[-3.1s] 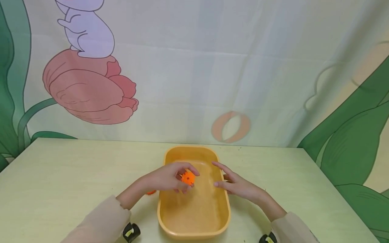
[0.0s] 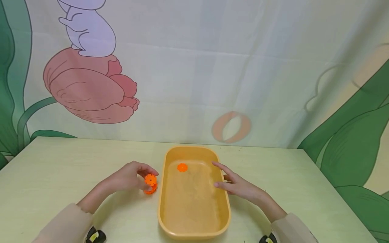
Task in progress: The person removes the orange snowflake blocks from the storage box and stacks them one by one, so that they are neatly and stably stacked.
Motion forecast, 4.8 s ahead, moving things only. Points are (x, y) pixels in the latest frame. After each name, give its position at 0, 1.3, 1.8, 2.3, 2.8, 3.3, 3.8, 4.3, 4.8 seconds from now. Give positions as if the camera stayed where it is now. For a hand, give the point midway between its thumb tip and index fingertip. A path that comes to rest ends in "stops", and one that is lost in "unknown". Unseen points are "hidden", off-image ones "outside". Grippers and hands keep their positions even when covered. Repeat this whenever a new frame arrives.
orange snowflake block: (182, 167) (182, 167) (182, 167) (182, 167) (182, 167) (187, 168) (186, 173) stops
left hand: (158, 178) (159, 176) (169, 164) (182, 159) (190, 161) (186, 166) (184, 170) (186, 171) (192, 171)

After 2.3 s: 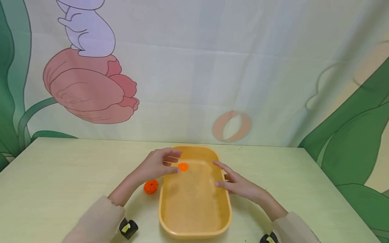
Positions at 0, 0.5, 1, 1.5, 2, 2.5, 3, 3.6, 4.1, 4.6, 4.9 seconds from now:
orange snowflake block: (183, 167) (183, 167) (188, 168) (186, 173) (187, 174) (188, 172) (173, 167) (158, 165) (149, 171) (150, 177) (151, 179)
left hand: (182, 159) (191, 160) (187, 166) (184, 170) (187, 170) (192, 170) (181, 167) (167, 164) (159, 168) (160, 174) (160, 177)

